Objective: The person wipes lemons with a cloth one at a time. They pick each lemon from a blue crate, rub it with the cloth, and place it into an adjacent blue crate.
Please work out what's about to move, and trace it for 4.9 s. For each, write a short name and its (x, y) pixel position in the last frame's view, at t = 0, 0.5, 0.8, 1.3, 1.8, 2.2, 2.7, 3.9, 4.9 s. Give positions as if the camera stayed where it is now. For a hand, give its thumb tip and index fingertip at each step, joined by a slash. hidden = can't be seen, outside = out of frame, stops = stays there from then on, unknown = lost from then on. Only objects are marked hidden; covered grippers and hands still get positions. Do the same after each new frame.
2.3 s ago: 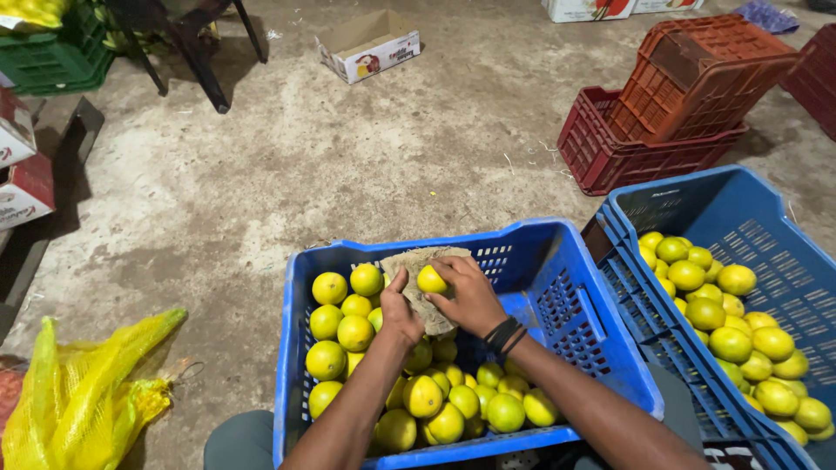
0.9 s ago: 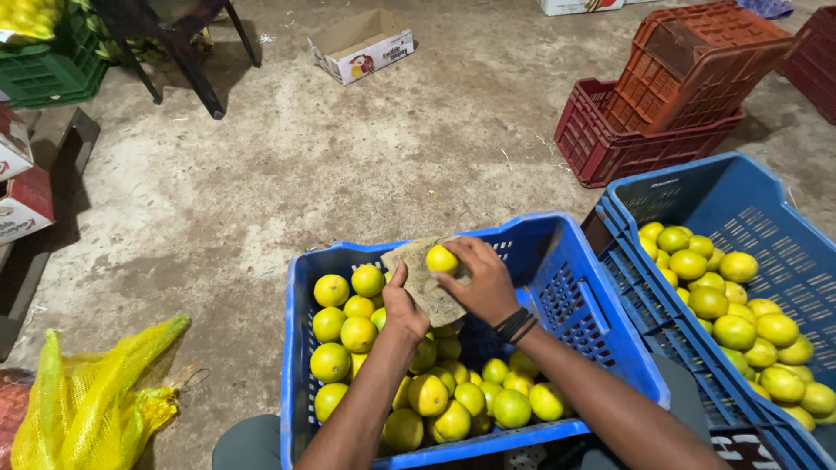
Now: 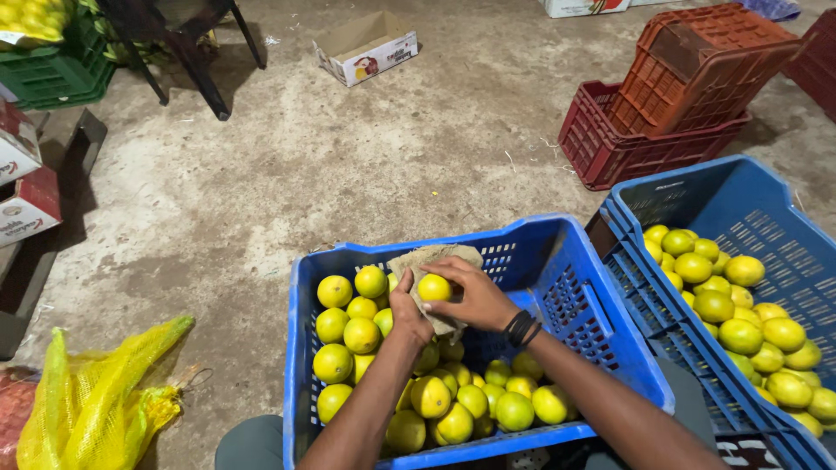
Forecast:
beige cloth: (434, 286) (443, 284) (441, 281) (446, 285) (445, 292) (448, 289) (447, 293) (448, 283) (428, 268)
yellow lemon: (435, 289) (447, 269) (456, 253) (458, 256) (456, 275) (465, 260) (455, 272) (649, 222) hidden
left hand: (408, 267)/(438, 264) (414, 260)/(448, 254) (411, 257)/(444, 250) (420, 262)/(449, 254) (422, 269)/(450, 261) (422, 266)/(449, 258) (422, 269)/(453, 262) (412, 262)/(440, 254) (402, 251)/(416, 244)
right hand: (431, 307)/(424, 268) (441, 285)/(440, 244) (450, 279)/(456, 235) (451, 281)/(458, 235) (450, 290)/(445, 247) (451, 285)/(462, 242) (458, 292)/(451, 253) (604, 219)/(635, 200) (471, 369)/(474, 351)

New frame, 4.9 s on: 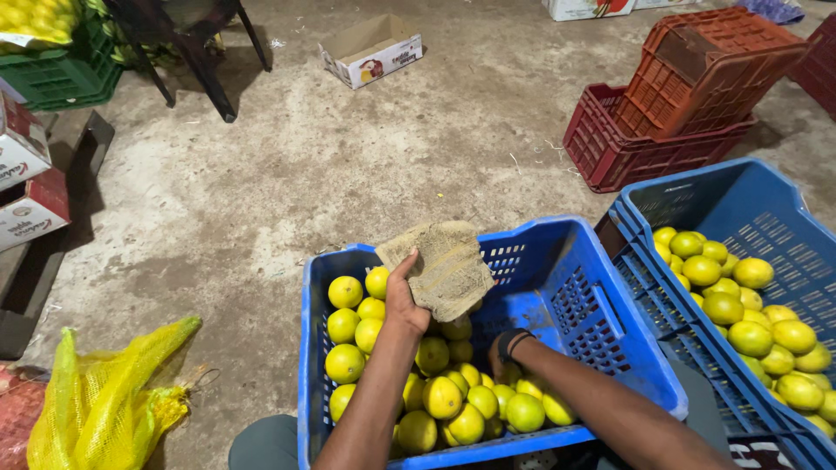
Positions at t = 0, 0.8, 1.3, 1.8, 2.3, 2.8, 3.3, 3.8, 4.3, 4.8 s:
beige cloth: (440, 268) (453, 275) (453, 282) (447, 284) (451, 288) (445, 282) (445, 276) (442, 271) (446, 273) (447, 276)
yellow-green lemon: hidden (479, 251) (461, 259) (464, 261) (468, 266) (449, 265) (449, 269) (444, 268) (448, 272) (444, 284)
left hand: (415, 251)/(428, 244) (412, 255)/(446, 245) (419, 262)/(453, 253) (414, 261)/(450, 252) (416, 264)/(452, 257) (410, 260)/(446, 252) (410, 258)/(443, 246) (408, 256)/(442, 246) (411, 257)/(444, 247) (411, 261)/(444, 257)
right hand: (482, 370)/(484, 351) (482, 273)/(485, 234) (467, 270)/(469, 239) (466, 264)/(472, 242) (461, 285)/(465, 249) (460, 269)/(461, 238) (463, 269)/(463, 243) (458, 270)/(454, 242) (456, 279)/(450, 245) (447, 290)/(438, 261)

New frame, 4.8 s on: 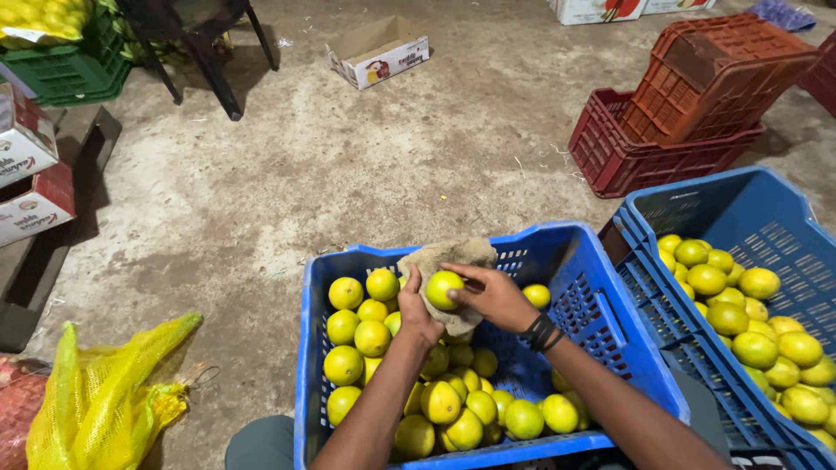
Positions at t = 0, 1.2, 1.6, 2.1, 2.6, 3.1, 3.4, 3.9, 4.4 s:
yellow-green lemon: (445, 290) (455, 292) (454, 299) (465, 275) (453, 278) (451, 277) (466, 266) stops
right hand: (448, 296)/(439, 266) (463, 292)/(457, 266) (458, 317)/(444, 284) (454, 296)/(456, 257) (455, 302)/(452, 256) (456, 295)/(455, 260) (459, 289)/(466, 246) (467, 287)/(477, 246) (471, 292)/(462, 253)

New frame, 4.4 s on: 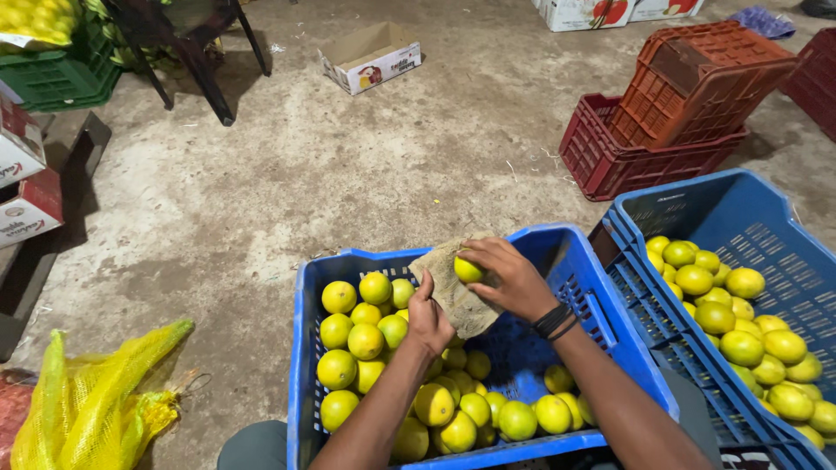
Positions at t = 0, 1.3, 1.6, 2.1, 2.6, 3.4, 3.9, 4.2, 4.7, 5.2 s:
yellow-green lemon: (469, 266) (466, 282) (461, 285) (461, 283) (468, 282) (707, 274) hidden hidden hidden hidden
yellow lemon: (558, 379) (558, 379) (558, 379) (558, 379) (558, 379) (558, 379) (558, 379) (540, 363) (512, 338) (472, 271)
right hand: (469, 291)/(460, 253) (459, 305)/(451, 260) (463, 303)/(451, 265) (463, 301)/(454, 267) (466, 282)/(475, 269) (600, 225)/(611, 211) (518, 371)/(528, 356) (480, 348)/(492, 334) (503, 330)/(518, 324) (468, 291)/(470, 258)

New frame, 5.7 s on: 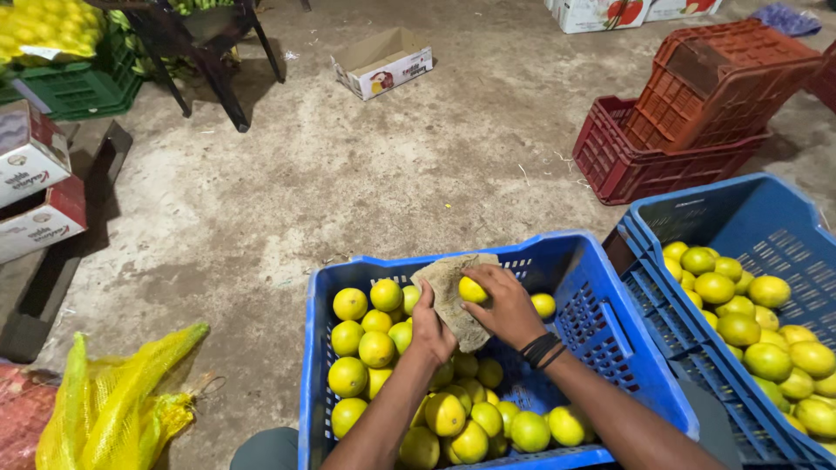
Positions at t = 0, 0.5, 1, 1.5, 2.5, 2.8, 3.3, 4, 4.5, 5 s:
beige cloth: (455, 299) (457, 294) (449, 298) (447, 295) (449, 297) (449, 296) (450, 298) (451, 298) (450, 293) (444, 281)
yellow lemon: (474, 287) (470, 283) (463, 289) (455, 283) (457, 291) (466, 293) (466, 287) (446, 308) (463, 290) (451, 276)
left hand: (422, 278)/(459, 269) (419, 275)/(457, 266) (413, 278)/(451, 268) (412, 276)/(451, 264) (416, 277)/(454, 267) (416, 277)/(453, 268) (413, 277)/(453, 267) (412, 280)/(452, 272) (414, 276)/(450, 265) (406, 269)/(444, 252)
right hand: (464, 305)/(466, 272) (463, 289)/(474, 265) (465, 293)/(470, 264) (461, 290)/(470, 262) (458, 298)/(466, 261) (457, 307)/(467, 265) (465, 303)/(473, 263) (458, 322)/(452, 283) (462, 301)/(469, 265) (460, 296)/(467, 254)

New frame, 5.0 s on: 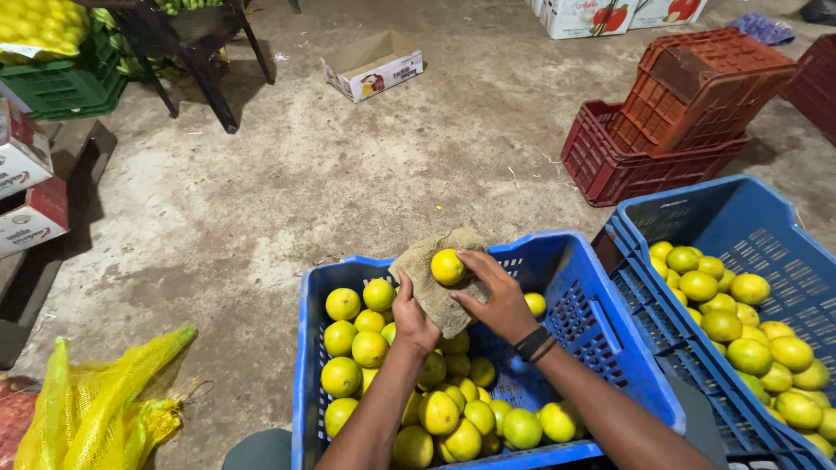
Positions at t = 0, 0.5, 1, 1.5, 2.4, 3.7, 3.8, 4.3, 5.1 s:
beige cloth: (438, 281) (449, 286) (446, 290) (450, 289) (450, 291) (449, 297) (451, 294) (459, 292) (456, 301)
yellow lemon: (449, 266) (449, 295) (454, 278) (452, 290) (455, 288) (461, 273) (455, 281) (460, 285) (467, 281)
left hand: (400, 268)/(437, 252) (409, 272)/(445, 262) (413, 272)/(448, 261) (413, 273)/(450, 265) (414, 272)/(450, 263) (417, 273)/(456, 264) (414, 273)/(452, 264) (422, 272)/(461, 266) (428, 276)/(464, 270)
right hand: (453, 295)/(460, 253) (460, 293)/(457, 274) (454, 298)/(461, 257) (460, 301)/(454, 269) (454, 305)/(452, 264) (455, 294)/(460, 254) (457, 299)/(456, 257) (458, 302)/(461, 266) (461, 305)/(456, 265)

